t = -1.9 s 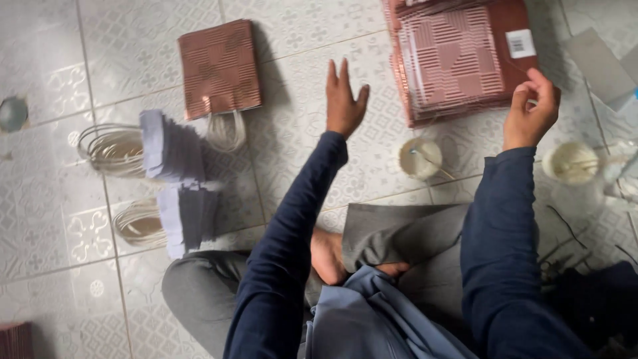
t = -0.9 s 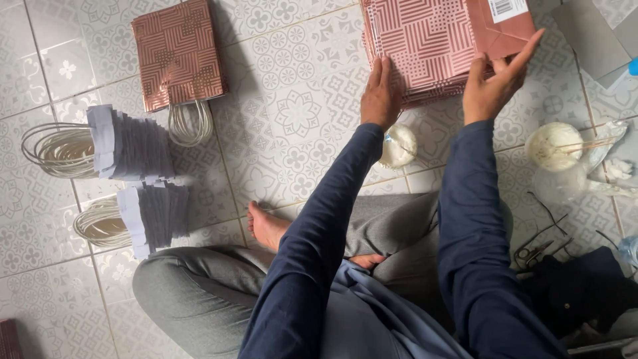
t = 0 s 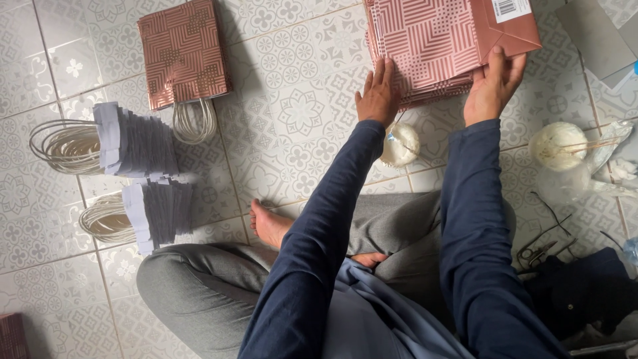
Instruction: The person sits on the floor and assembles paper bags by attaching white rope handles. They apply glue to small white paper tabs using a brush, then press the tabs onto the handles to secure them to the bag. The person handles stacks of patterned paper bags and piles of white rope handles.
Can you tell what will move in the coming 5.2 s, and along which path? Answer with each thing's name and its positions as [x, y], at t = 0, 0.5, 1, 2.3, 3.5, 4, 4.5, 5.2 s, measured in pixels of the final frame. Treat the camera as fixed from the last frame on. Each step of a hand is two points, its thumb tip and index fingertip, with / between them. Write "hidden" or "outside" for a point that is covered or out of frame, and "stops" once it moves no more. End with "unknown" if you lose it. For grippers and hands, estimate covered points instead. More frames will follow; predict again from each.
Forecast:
patterned rose-gold paper bag: [454, 35] [459, 34] [311, 135] [268, 149] stops
white rope handle with paper tab: hidden hidden hidden hidden [258, 187] [257, 209] [299, 190] [329, 205]
white rope handle with paper tab: hidden hidden hidden hidden [256, 181] [258, 211] [293, 212] [329, 209]
left hand: [403, 86]/[389, 59] [402, 93]/[391, 60] [265, 165]/[269, 153] [102, 243]/[78, 245] [257, 225]/[261, 223] [278, 222]/[273, 226] [268, 196]/[298, 189] [309, 204]/[315, 193]
right hand: [498, 51]/[516, 34] [473, 61]/[505, 41] [341, 117]/[346, 92] [125, 221]/[125, 193] [294, 190]/[301, 189] [283, 223]/[286, 229] [331, 197]/[330, 202] [347, 196]/[354, 183]

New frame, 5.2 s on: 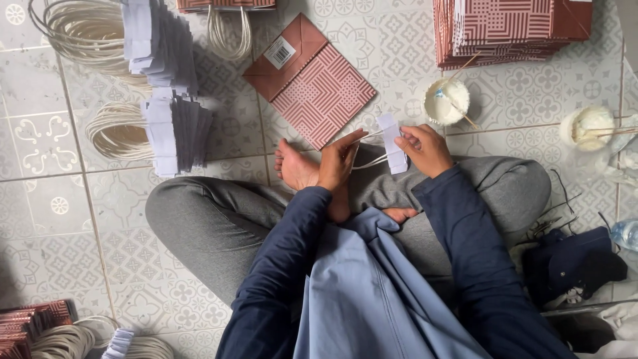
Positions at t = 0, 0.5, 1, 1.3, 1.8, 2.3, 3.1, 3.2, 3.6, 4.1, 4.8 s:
white rope handle with paper tab: [377, 147] [388, 136] [361, 135] [357, 128] [360, 130] [353, 125] [355, 128] [355, 128] [356, 129] [353, 128] [350, 126]
thin glue brush with blue tip: [457, 109] [457, 109] [457, 109] [458, 105] [457, 100] [462, 94] [410, 110] [404, 128] [403, 122] [391, 152] [399, 135]
left hand: [357, 142]/[367, 131] [362, 137]/[355, 117] [369, 143]/[372, 129] [363, 138]/[371, 124] [365, 140]/[371, 125] [358, 135]/[366, 124] [361, 136]/[368, 129] [360, 137]/[367, 128] [361, 137]/[369, 129] [359, 136]/[367, 128] [355, 135]/[363, 127]
right hand: [397, 139]/[403, 129] [413, 116]/[424, 120] [458, 106]/[466, 94] [469, 125]/[477, 103] [462, 100]/[463, 94] [473, 96]/[475, 90] [430, 111]/[430, 109] [416, 125]/[415, 122] [421, 117]/[420, 115] [402, 145]/[401, 146] [418, 129]/[417, 132]

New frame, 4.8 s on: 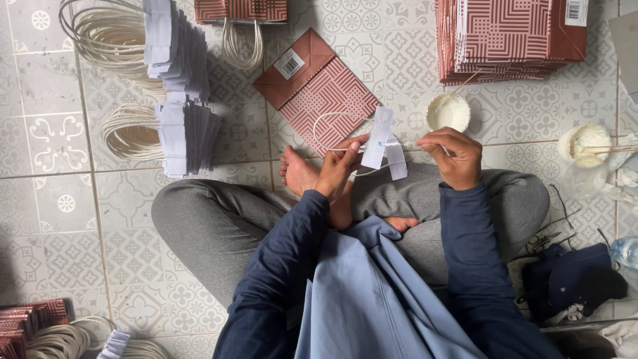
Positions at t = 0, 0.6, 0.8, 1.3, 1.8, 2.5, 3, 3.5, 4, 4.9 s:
white rope handle with paper tab: [355, 135] [357, 135] [352, 132] [352, 132] [344, 128] [406, 66] [407, 69] [401, 76] stops
white rope handle with paper tab: [378, 167] [378, 167] [378, 167] [378, 167] [378, 167] [378, 167] [378, 167] [378, 167] [369, 153] [368, 152]
thin glue brush with blue tip: [403, 145] [414, 126] [398, 140] [396, 143] [384, 154] [464, 109] [465, 113] [466, 115] [460, 109] [403, 122]
left hand: [359, 144]/[367, 137] [358, 142]/[368, 146] [354, 139]/[363, 143] [356, 140]/[364, 143] [347, 136]/[356, 139] [415, 74]/[410, 78] [397, 81]/[390, 81] [354, 147]/[354, 138] [356, 141]/[359, 140] [356, 141]/[358, 140]
right hand: [421, 139]/[420, 141] [430, 129]/[427, 129] [410, 151]/[405, 150] [413, 137]/[410, 134] [398, 156]/[392, 152] [469, 106]/[473, 102] [466, 110]/[470, 107] [477, 107]/[481, 105] [486, 102]/[491, 105] [404, 122]/[407, 120]

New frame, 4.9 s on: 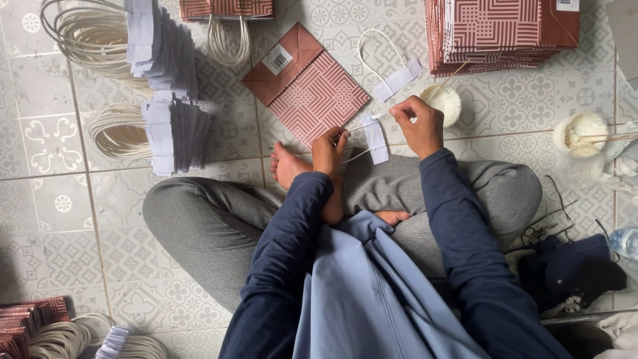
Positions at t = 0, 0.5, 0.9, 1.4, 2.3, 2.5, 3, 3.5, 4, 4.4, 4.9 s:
thin glue brush with blue tip: [391, 113] [392, 132] [384, 122] [389, 116] [388, 143] [394, 145] [390, 140] [386, 123] [392, 124] [395, 127] [453, 100]
right hand: [392, 113]/[395, 110] [392, 129]/[392, 125] [384, 120]/[385, 118] [384, 113]/[387, 116] [384, 140]/[386, 138] [389, 138]/[392, 138] [386, 140]/[389, 140] [385, 118]/[382, 118] [396, 121]/[400, 119] [396, 123]/[401, 120] [482, 94]/[486, 97]

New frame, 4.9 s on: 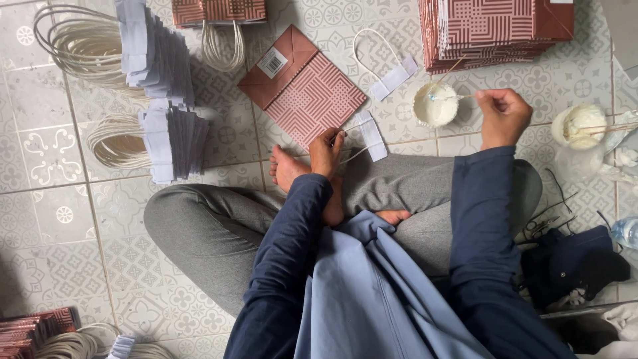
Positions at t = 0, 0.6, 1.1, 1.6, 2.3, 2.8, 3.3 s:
white rope handle with paper tab: [356, 142] [358, 136] [384, 122] [397, 132] [364, 126] [350, 135] [349, 137]
left hand: [342, 133]/[344, 137] [340, 129]/[347, 129] [367, 140]/[358, 133] [333, 126]/[327, 103] [323, 113]/[326, 110] [329, 113]/[329, 112] [331, 114]/[331, 111]
right hand: [477, 91]/[482, 93] [479, 88]/[485, 78] [391, 115]/[389, 115] [403, 123]/[403, 115] [372, 116]/[367, 112] [358, 119]/[353, 116] [355, 122]/[355, 116]

